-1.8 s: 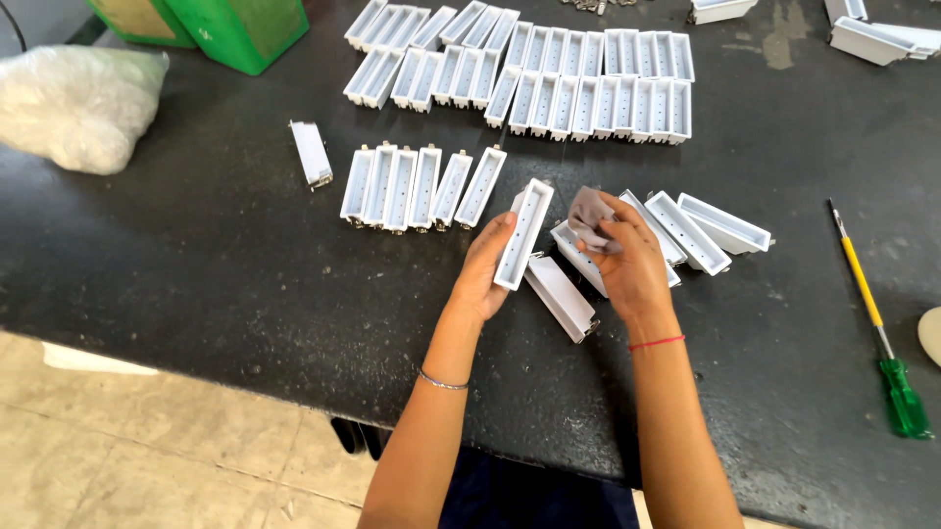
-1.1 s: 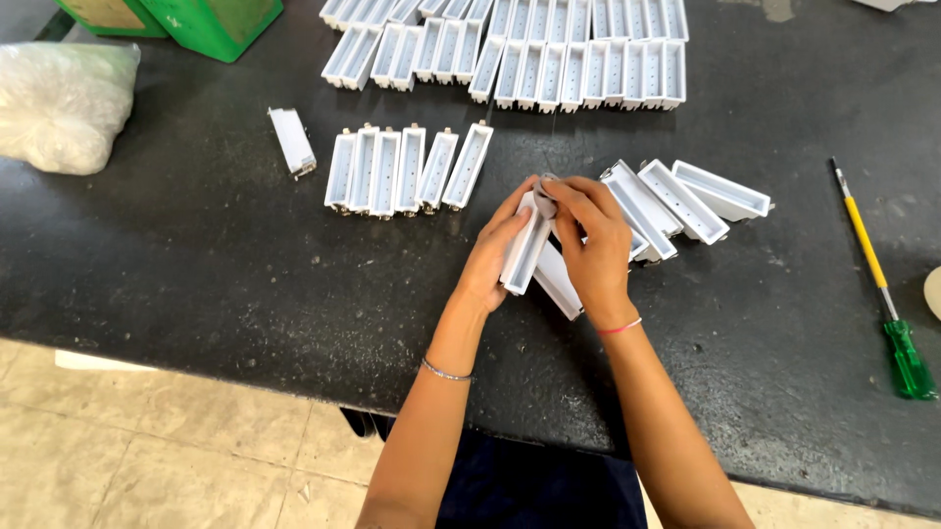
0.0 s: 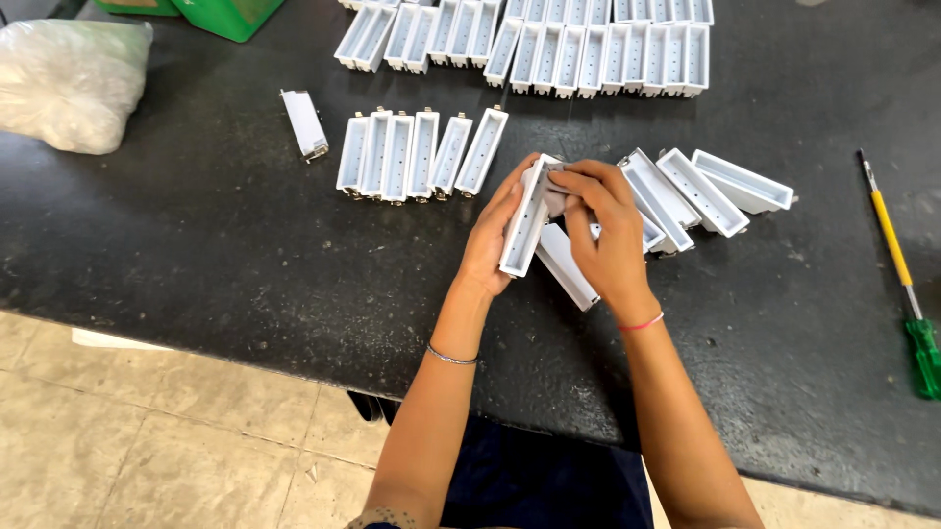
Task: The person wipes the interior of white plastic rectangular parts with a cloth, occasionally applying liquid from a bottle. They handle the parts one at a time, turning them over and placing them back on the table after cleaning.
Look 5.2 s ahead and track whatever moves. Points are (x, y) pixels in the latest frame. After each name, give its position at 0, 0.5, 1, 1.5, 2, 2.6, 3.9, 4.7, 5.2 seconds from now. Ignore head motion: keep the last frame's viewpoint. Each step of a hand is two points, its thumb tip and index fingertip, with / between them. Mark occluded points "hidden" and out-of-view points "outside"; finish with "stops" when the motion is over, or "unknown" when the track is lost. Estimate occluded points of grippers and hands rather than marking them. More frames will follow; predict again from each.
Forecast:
white rectangular plastic housing: (529, 216) (476, 191) (472, 189) (473, 189) (539, 218) (503, 198) (469, 182) (472, 183) (481, 187)
small grey cloth: (554, 191) (488, 252) (490, 241) (485, 240) (592, 167) (520, 247) (508, 274) (519, 261) (517, 260)
left hand: (514, 184)/(535, 160) (454, 167)/(468, 137) (445, 167)/(457, 137) (453, 168)/(468, 138) (526, 185)/(549, 160) (491, 173)/(490, 141) (440, 163)/(442, 134) (447, 163)/(449, 133) (459, 166)/(464, 131)
right hand: (570, 201)/(557, 178) (503, 258)/(484, 245) (513, 248)/(495, 240) (506, 247)/(486, 234) (600, 184)/(591, 159) (523, 245)/(504, 233) (515, 274)/(502, 266) (519, 268)/(505, 230) (510, 269)/(500, 218)

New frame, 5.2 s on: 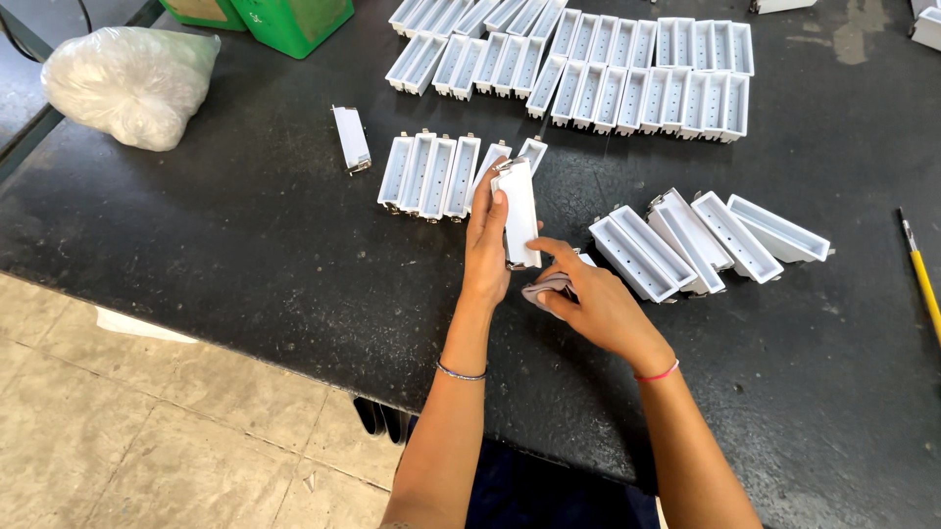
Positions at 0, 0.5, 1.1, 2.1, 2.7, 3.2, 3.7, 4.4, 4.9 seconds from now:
white rectangular plastic housing: (516, 215) (507, 212) (506, 213) (502, 208) (512, 209) (520, 208) (547, 203) outside outside
small grey cloth: (545, 289) (539, 313) (545, 312) (547, 288) (559, 274) (565, 273) (604, 266) (601, 230) (595, 225)
left hand: (497, 193)/(504, 160) (477, 190)/(493, 166) (474, 188)/(495, 164) (471, 192)/(488, 168) (491, 196)/(481, 167) (500, 197)/(487, 162) (506, 197)/(497, 166) outside outside
right hand: (538, 298)/(533, 246) (543, 321)/(530, 308) (544, 321)/(533, 309) (540, 296)/(537, 253) (546, 278)/(548, 238) (555, 273)/(559, 243) (602, 244)/(587, 230) (595, 224)/(612, 196) (591, 220)/(606, 190)

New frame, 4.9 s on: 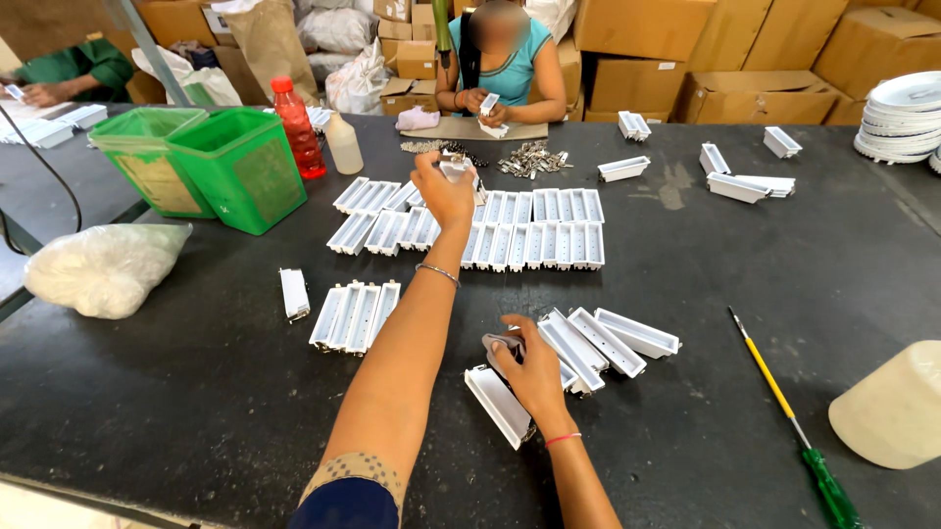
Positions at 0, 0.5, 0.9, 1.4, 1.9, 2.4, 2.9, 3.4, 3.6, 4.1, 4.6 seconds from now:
white rectangular plastic housing: (457, 172) (458, 170) (459, 168) (454, 173) (451, 181) (448, 184) (449, 183) (447, 189) (445, 197) (451, 264) (451, 323)
left hand: (475, 162)/(436, 145) (480, 164)/(440, 146) (481, 161)/(442, 144) (476, 168)/(437, 151) (472, 176)/(434, 158) (468, 177)/(430, 160) (468, 179)/(431, 162) (466, 184)/(428, 166) (464, 193)/(427, 175) (415, 267)/(420, 264) (435, 316)/(455, 302)

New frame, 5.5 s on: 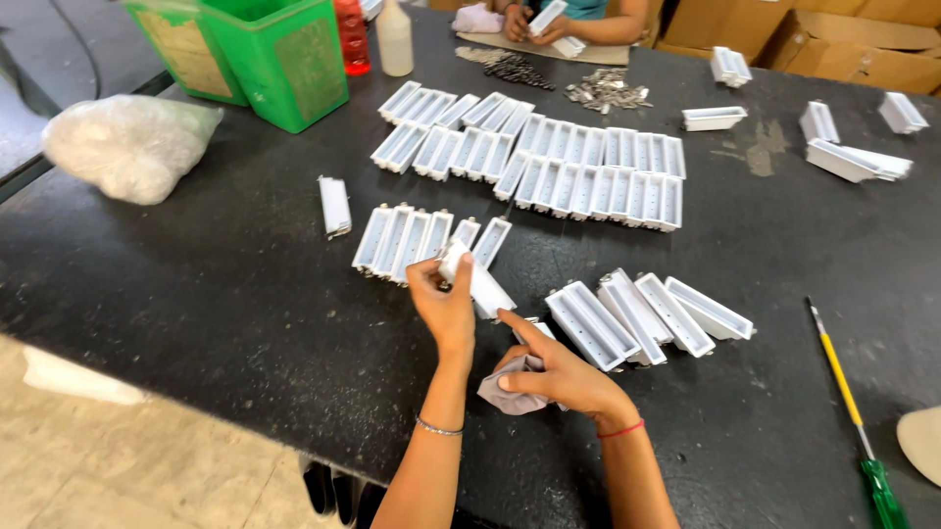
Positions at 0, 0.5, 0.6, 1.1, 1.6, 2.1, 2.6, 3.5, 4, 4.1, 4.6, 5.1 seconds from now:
white rectangular plastic housing: (478, 284) (472, 288) (473, 287) (471, 288) (476, 286) (480, 287) (472, 281) (509, 260) stops
small grey cloth: (512, 386) (508, 386) (508, 386) (508, 385) (509, 377) (510, 373) (516, 368) (578, 303) (638, 275) (640, 277) (634, 284) (628, 280)
white rectangular plastic housing: (335, 206) (335, 206) (335, 206) (335, 206) (335, 206) (335, 206) (335, 206) (335, 206) (335, 206) (335, 206) (336, 199) (308, 237)
left hand: (466, 259)/(442, 264) (456, 261)/(432, 268) (455, 262)/(431, 268) (454, 262)/(430, 269) (464, 262)/(439, 267) (467, 262)/(441, 267) (451, 259)/(427, 263) (501, 285)/(495, 274) (507, 275)/(472, 248) (485, 256)/(449, 234) (353, 207)/(325, 210) (307, 245)/(290, 249)
right hand: (504, 385)/(498, 318) (503, 384)/(497, 317) (503, 384)/(496, 317) (501, 384)/(496, 317) (501, 378)/(502, 307) (501, 374)/(505, 303) (515, 362)/(504, 317) (584, 292)/(581, 277) (633, 277)/(649, 260) (634, 275)/(647, 260) (630, 279)/(640, 267) (628, 274)/(639, 262)

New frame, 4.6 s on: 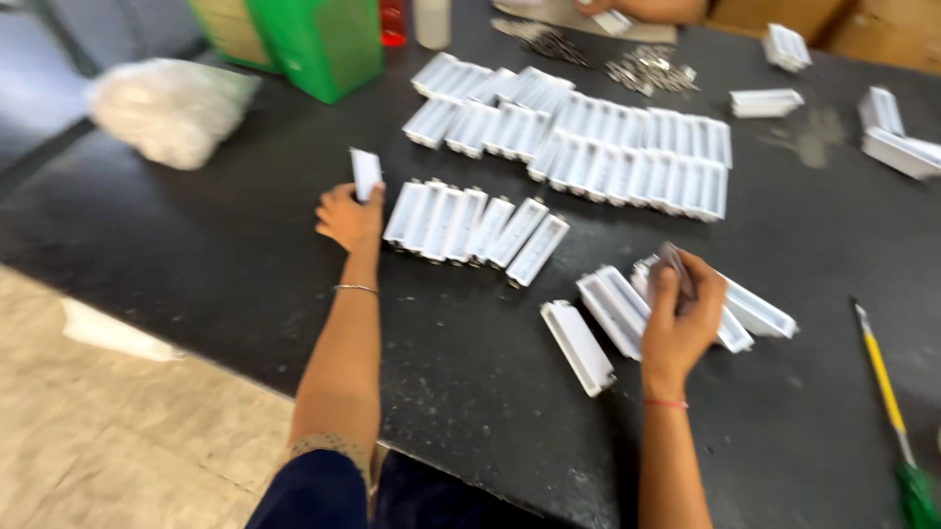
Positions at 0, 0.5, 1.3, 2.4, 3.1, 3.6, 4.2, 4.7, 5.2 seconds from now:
small grey cloth: (672, 275) (664, 270) (557, 292) (508, 320) (466, 335) (606, 380) (610, 406) (602, 397) (600, 399)
white rectangular plastic housing: (366, 173) (339, 211) (467, 289) (488, 329) (489, 325) (479, 311) (507, 215) (544, 85) (547, 93)
left hand: (382, 183)/(355, 184) (337, 219)/(320, 222) (452, 309)/(427, 295) (467, 345)/(442, 310) (460, 343)/(439, 306) (464, 328)/(432, 300) (489, 218)/(454, 192) (545, 57)/(506, 22) (548, 70)/(514, 30)
right hand: (668, 269)/(679, 257) (664, 264)/(677, 253) (555, 290)/(564, 267) (508, 331)/(505, 316) (475, 341)/(472, 328) (600, 374)/(598, 356) (608, 397)/(606, 380) (597, 389)/(596, 374) (594, 390)/(592, 375)

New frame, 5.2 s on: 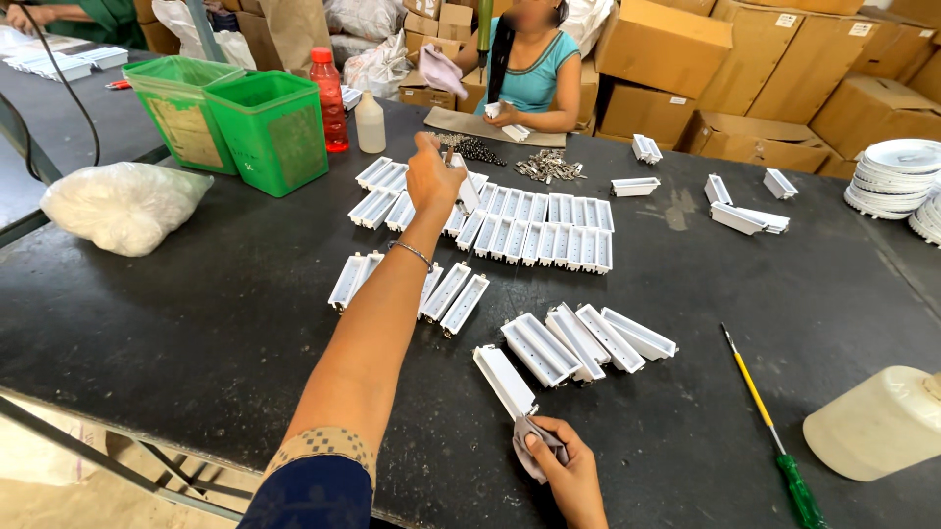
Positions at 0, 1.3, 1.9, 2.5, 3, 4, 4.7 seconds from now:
small grey cloth: (537, 445) (535, 448) (532, 449) (533, 456) (577, 441) (534, 368) (479, 334)
white rectangular plastic housing: (462, 184) (459, 183) (492, 161) hidden hidden hidden hidden
white rectangular plastic housing: (504, 381) (504, 381) (504, 381) (504, 381) (510, 388) (476, 377) (472, 391)
left hand: (463, 168)/(433, 140) (456, 167)/(439, 133) (489, 156)/(478, 142) (537, 226)/(528, 170) (491, 385)/(502, 352) (481, 318)/(494, 340) (482, 321)/(498, 337)
right hand: (530, 437)/(528, 424) (529, 439)/(528, 427) (526, 441)/(524, 429) (527, 445)/(525, 432) (574, 434)/(580, 418) (532, 360)/(541, 348) (488, 352)/(478, 335)

